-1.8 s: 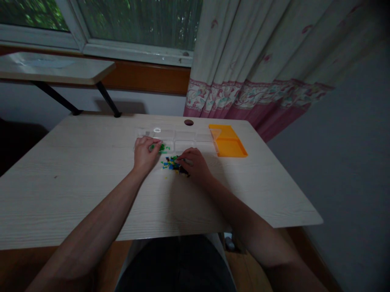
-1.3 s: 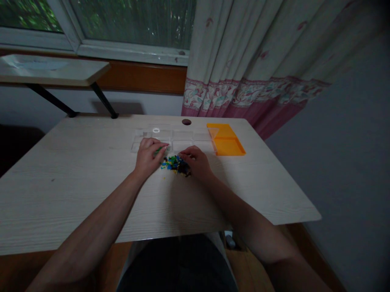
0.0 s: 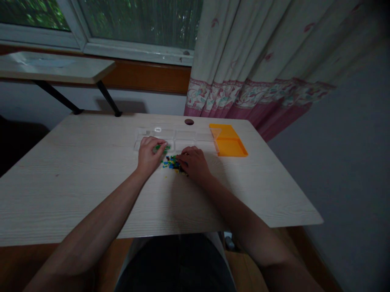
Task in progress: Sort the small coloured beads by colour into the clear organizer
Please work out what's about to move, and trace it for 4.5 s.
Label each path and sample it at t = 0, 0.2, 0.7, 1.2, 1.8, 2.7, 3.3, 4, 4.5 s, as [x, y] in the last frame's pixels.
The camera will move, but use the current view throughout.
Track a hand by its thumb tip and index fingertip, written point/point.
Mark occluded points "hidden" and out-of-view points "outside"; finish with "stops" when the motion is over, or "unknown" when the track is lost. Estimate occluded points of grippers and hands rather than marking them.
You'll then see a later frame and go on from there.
right hand: [178, 160]/[176, 158] [177, 161]/[175, 160] [181, 158]/[179, 158] [181, 161]/[180, 162] [179, 161]/[179, 162] [181, 153]/[181, 154] [181, 158]/[178, 156] stops

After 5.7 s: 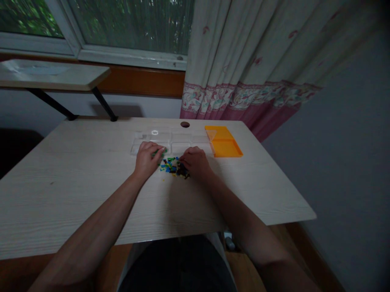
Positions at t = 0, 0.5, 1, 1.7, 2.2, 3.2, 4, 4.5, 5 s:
left hand: [164, 149]/[165, 149] [158, 146]/[160, 146] [158, 146]/[159, 146] [172, 158]/[176, 154] [173, 159]/[174, 156] [162, 147]/[161, 148] [162, 147]/[161, 148] [160, 147]/[159, 148] [158, 146]/[156, 147]
right hand: [182, 161]/[180, 160] [182, 163]/[179, 162] [181, 163]/[179, 161] [179, 157]/[178, 157] [178, 156]/[176, 159] [175, 166]/[173, 166] stops

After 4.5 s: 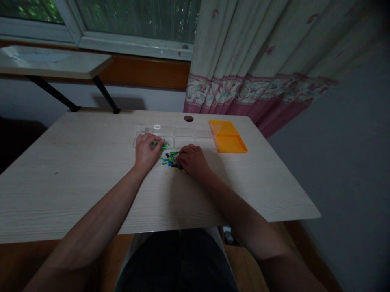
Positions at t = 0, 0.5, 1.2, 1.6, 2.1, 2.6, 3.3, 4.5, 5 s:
left hand: [163, 141]/[162, 142] [161, 140]/[159, 141] [162, 140]/[164, 138] [169, 146]/[172, 144] [174, 151]/[175, 152] [164, 141]/[166, 142] [160, 139]/[162, 138] [175, 149]/[175, 150] [166, 141]/[165, 143]
right hand: [177, 160]/[177, 161] [175, 161]/[176, 161] [176, 160]/[176, 161] [176, 158]/[176, 159] [178, 152]/[176, 152] [178, 155]/[176, 153] [179, 151]/[179, 152] [179, 150]/[174, 144] [179, 153]/[175, 150]

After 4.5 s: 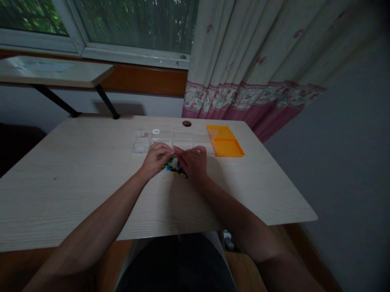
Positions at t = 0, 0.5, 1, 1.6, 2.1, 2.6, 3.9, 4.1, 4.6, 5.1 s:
left hand: [173, 153]/[174, 155] [165, 146]/[164, 148] [162, 144]/[161, 147] [163, 144]/[162, 147] [159, 144]/[159, 144] [169, 151]/[171, 147] [174, 157]/[179, 152] [174, 157]/[180, 152] [163, 147]/[165, 144] [173, 157]/[180, 150]
right hand: [177, 154]/[173, 148] [177, 157]/[174, 155] [175, 160]/[172, 157] [175, 160]/[173, 160] [180, 155]/[178, 155] [179, 153]/[178, 154] stops

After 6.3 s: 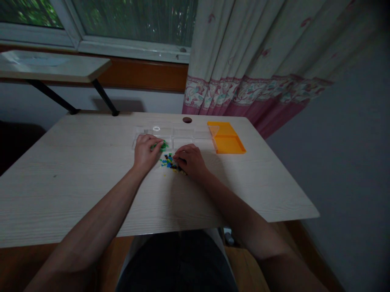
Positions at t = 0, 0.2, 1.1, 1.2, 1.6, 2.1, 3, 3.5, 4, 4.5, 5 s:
left hand: [163, 142]/[164, 142] [162, 142]/[163, 142] [162, 142]/[163, 142] [162, 142]/[162, 142] [167, 146]/[170, 144] [174, 153]/[174, 151] [165, 144]/[165, 147] [165, 143]/[164, 147] [165, 143]/[164, 147] [164, 143]/[163, 146] [158, 141]/[159, 142]
right hand: [175, 159]/[173, 158] [173, 161]/[171, 161] [175, 158]/[174, 159] [176, 158]/[174, 158] [177, 152]/[176, 153] [177, 150]/[176, 152] [177, 166]/[175, 161] [175, 162]/[173, 162] [174, 163]/[173, 163] [175, 162]/[173, 163] [178, 153]/[176, 154]

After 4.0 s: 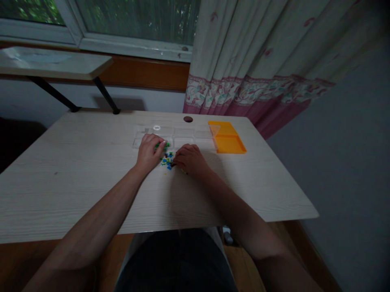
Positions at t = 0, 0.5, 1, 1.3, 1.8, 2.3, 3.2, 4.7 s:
left hand: [165, 142]/[165, 146] [165, 142]/[164, 145] [159, 140]/[159, 141] [168, 147]/[172, 143] [175, 152]/[177, 150] [166, 143]/[165, 144] [165, 142]/[165, 144] [161, 141]/[162, 141]
right hand: [174, 162]/[174, 162] [175, 161]/[174, 162] [178, 152]/[177, 153] [180, 149]/[178, 151] [178, 150]/[176, 152] [187, 152]/[186, 152] stops

